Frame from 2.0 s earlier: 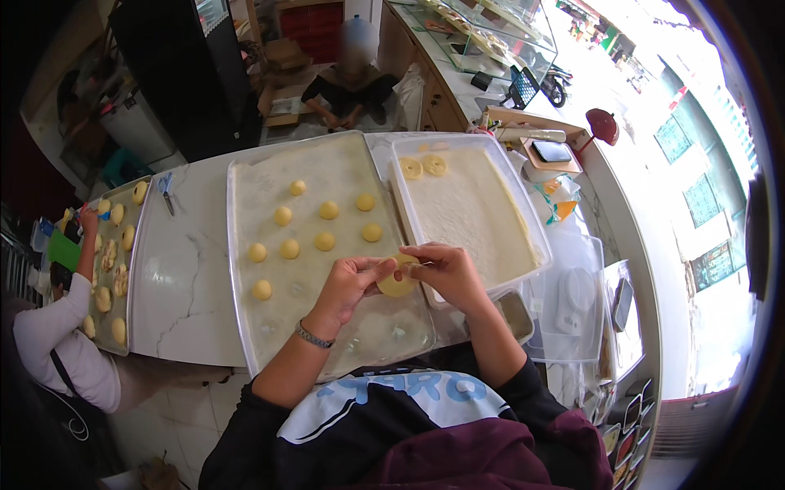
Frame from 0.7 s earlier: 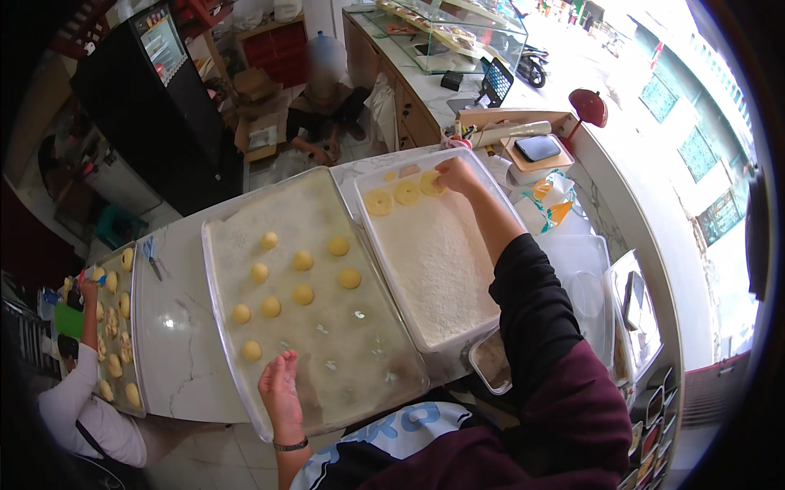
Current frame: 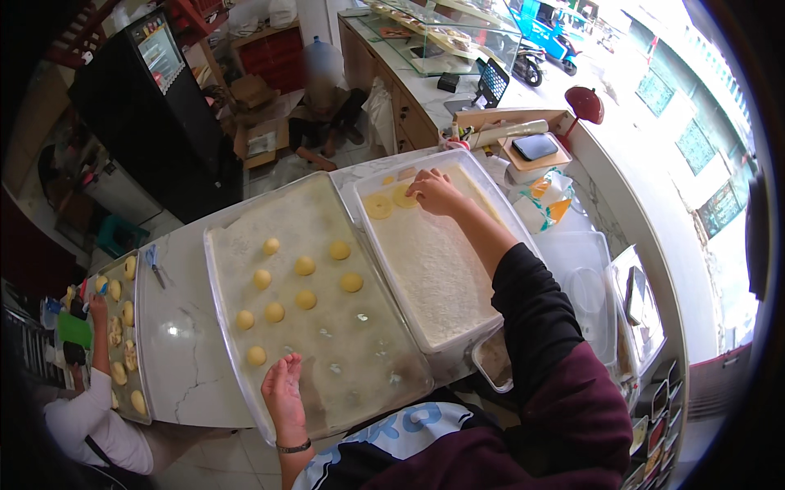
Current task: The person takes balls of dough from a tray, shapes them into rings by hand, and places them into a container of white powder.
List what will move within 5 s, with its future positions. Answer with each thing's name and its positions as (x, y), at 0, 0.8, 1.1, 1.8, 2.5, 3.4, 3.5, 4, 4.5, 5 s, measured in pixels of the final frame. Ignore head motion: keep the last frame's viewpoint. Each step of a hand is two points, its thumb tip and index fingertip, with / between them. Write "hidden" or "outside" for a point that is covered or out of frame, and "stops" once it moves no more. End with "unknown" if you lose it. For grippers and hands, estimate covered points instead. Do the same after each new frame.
left hand: (281, 363)/(287, 360) (280, 368)/(286, 364) (280, 367)/(286, 364) (279, 366)/(286, 363) (287, 344)/(294, 343) (238, 362)/(275, 348) (214, 381)/(238, 362) (211, 409)/(222, 394) (214, 405)/(223, 393) (242, 390)/(250, 383)
right hand: (420, 198)/(408, 198) (438, 189)/(432, 188) (436, 189)/(430, 187) (419, 198)/(409, 196) (493, 356)/(493, 353) (300, 369)/(294, 333) (273, 378)/(263, 342) (272, 376)/(261, 342) (284, 350)/(273, 348) (286, 356)/(281, 341)

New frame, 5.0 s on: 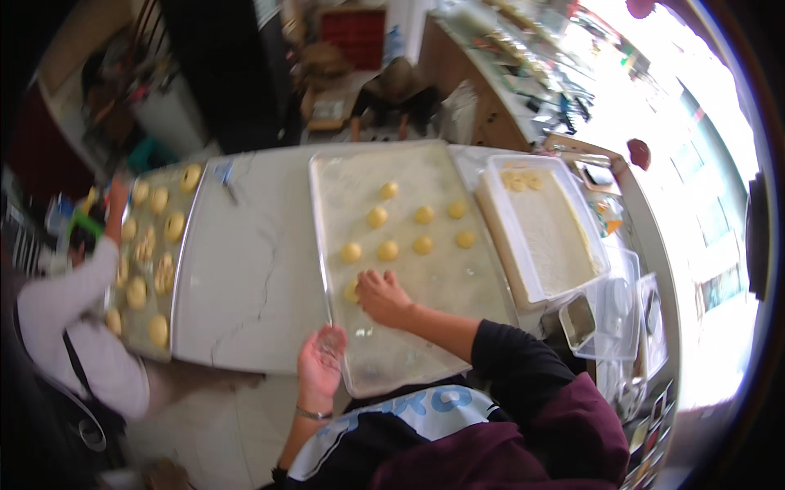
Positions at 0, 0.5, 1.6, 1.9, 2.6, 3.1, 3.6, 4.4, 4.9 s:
yellow dough piece: (353, 292) (375, 293) (465, 293) (463, 301) (448, 307) (462, 310) (469, 301) (470, 294) (489, 279)
left hand: (313, 335)/(327, 327) (363, 296)/(367, 294) (445, 287)/(442, 277) (437, 290)/(437, 281) (426, 292)/(428, 289) (439, 294)/(442, 294) (446, 289)/(448, 289) (457, 279)/(457, 285) (464, 260)/(461, 244)
right hand: (366, 305)/(363, 289) (381, 314)/(378, 296) (464, 289)/(456, 273) (462, 295)/(454, 276) (454, 302)/(445, 288) (461, 302)/(453, 286) (470, 289)/(459, 275) (474, 288)/(464, 275) (494, 269)/(476, 268)

